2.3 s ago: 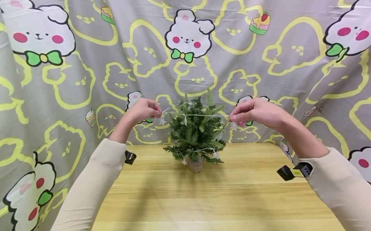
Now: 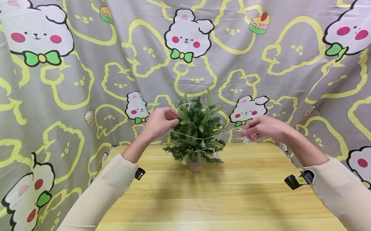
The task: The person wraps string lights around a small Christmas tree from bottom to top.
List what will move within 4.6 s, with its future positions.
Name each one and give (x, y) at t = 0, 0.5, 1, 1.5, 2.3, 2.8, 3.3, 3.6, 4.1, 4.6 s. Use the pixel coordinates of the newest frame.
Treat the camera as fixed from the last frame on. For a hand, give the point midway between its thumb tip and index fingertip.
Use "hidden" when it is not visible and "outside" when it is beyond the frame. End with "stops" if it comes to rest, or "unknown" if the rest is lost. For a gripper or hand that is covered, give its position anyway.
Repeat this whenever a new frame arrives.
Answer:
white star string lights: (202, 139) (202, 138) (203, 133) (201, 130) (199, 129) stops
left hand: (178, 119) (187, 107) (191, 103) (191, 106) (188, 108) stops
right hand: (245, 136) (239, 129) (236, 118) (230, 106) (214, 96) (203, 96) (198, 101) (198, 105) (194, 110) (195, 105)

